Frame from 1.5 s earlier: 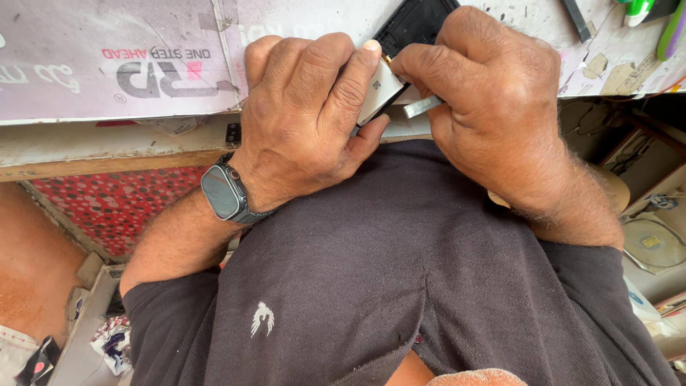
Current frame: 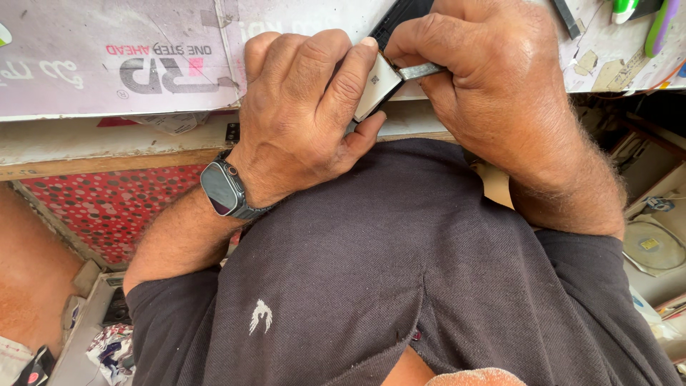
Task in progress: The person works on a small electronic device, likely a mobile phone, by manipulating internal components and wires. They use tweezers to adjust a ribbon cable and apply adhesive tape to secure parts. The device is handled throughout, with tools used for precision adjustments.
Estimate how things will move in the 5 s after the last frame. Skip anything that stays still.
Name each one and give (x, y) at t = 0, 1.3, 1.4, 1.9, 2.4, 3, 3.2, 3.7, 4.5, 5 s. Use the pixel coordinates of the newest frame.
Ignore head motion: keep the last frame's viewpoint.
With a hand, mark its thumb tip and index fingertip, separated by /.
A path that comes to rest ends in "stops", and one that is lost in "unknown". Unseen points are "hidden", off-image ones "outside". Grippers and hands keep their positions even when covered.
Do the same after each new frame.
opened black mobile phone with white display panel: (390, 54) (388, 59) (388, 59) (383, 62) (381, 66) (385, 67) (385, 67) (378, 69) (363, 84) (363, 84)
metal tweezers: (419, 71) (420, 78) (420, 77) (421, 76) (419, 81) (423, 84) (430, 79) (632, 84) (621, 148) (615, 183)
left hand: (363, 116)/(365, 45) (357, 116)/(362, 47) (357, 116)/(362, 47) (354, 119)/(356, 48) (352, 117)/(357, 53) (354, 119)/(360, 54) (354, 119)/(359, 54) (352, 115)/(339, 60) outside (72, 204)/(27, 234)
right hand: (419, 63)/(406, 57) (423, 71)/(402, 59) (422, 70)/(400, 60) (411, 72)/(398, 62) (410, 70)/(394, 65) (409, 72)/(399, 68) (416, 71)/(406, 56) (578, 95)/(593, 95) outside unknown

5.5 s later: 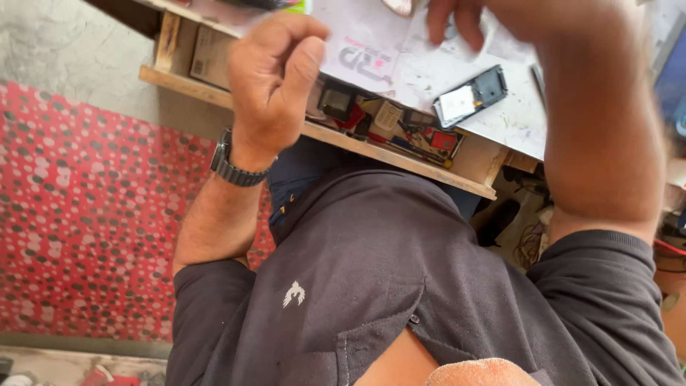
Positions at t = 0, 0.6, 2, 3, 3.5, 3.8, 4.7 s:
roll of clear adhesive tape: hidden (475, 78) (494, 144) (503, 96) (516, 74) (516, 78) (496, 149)
left hand: (321, 46)/(322, 31) (438, 95)/(444, 82) (479, 154)/(481, 141) (499, 81)/(490, 67) (511, 74)/(504, 60) (519, 88)/(506, 77) (492, 163)/(501, 152)

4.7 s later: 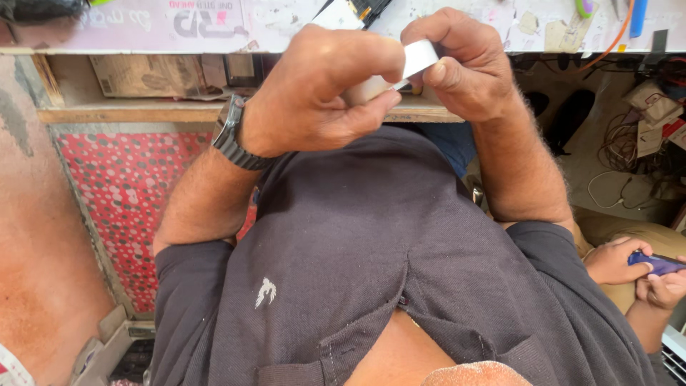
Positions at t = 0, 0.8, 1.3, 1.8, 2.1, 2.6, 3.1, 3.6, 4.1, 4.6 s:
roll of clear adhesive tape: (394, 69) (401, 69) (416, 101) (397, 80) (398, 82) (406, 93) (405, 93) (403, 101) stops
left hand: (388, 91)/(381, 76) (405, 101)/(388, 78) (392, 98)/(402, 73) (412, 99)/(385, 82) (411, 110)/(396, 80) (414, 131)/(399, 101) (415, 133)/(389, 105) (410, 141)/(390, 111) (409, 145)/(390, 116) (408, 143)/(383, 117)
right hand: (445, 69)/(414, 49) (456, 64)/(418, 52) (426, 80)/(395, 72) (430, 84)/(418, 55) (437, 82)/(423, 55) (433, 95)/(425, 65) (431, 101)/(421, 70) (431, 114)/(417, 78) (434, 117)/(416, 86) (439, 112)/(420, 85)

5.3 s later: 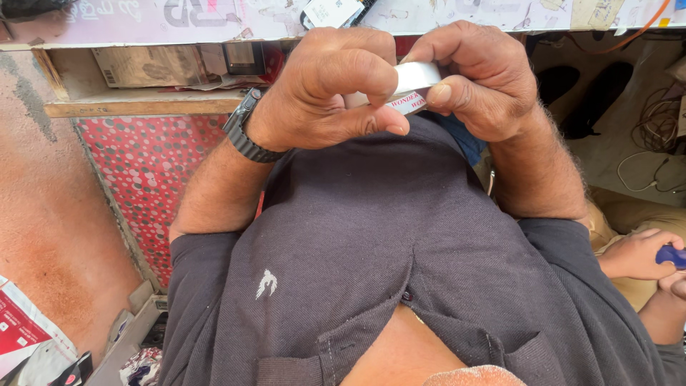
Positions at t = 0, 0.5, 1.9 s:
roll of clear adhesive tape: (397, 88) (403, 93) (419, 44)
left hand: (404, 136)/(382, 101) (410, 138)/(387, 86) (371, 64)/(364, 54)
right hand: (442, 94)/(417, 65) (447, 99)/(436, 68) (412, 92)/(431, 56)

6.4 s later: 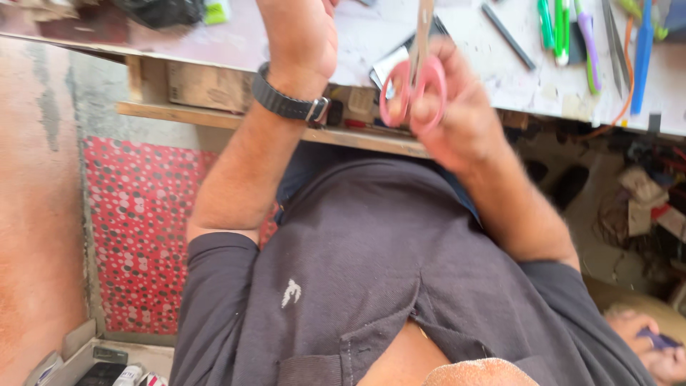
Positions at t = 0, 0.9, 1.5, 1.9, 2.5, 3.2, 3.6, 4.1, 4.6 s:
pink-handled scissors: (416, 71) (367, 58) (373, 55) hidden hidden hidden hidden hidden hidden
small piece of clear tape: hidden hidden hidden hidden hidden (387, 97) (381, 99) (394, 79) (394, 80)
right hand: (421, 111)/(421, 63) (378, 80)/(363, 68) (383, 60)/(368, 55) unknown

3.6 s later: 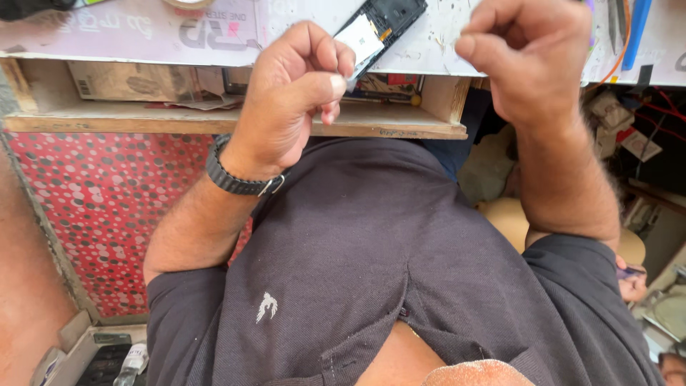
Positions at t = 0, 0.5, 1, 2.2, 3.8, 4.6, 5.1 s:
opened black mobile phone with white display panel: (375, 29) (375, 29) (375, 29) (365, 38) (363, 41) stops
small piece of clear tape: (350, 84) (364, 63) (364, 65) hidden hidden hidden hidden
left hand: (338, 83)/(325, 67) (354, 61)/(323, 46) (349, 58)/(332, 47) (340, 89)/(319, 57) (344, 87)/(330, 21) stops
right hand: (459, 42)/(472, 38) (437, 27)/(444, 11) (405, 61)/(403, 52) (425, 42)/(433, 32) (385, 32)/(389, 30) (384, 35)/(391, 38) (377, 31)/(388, 39)

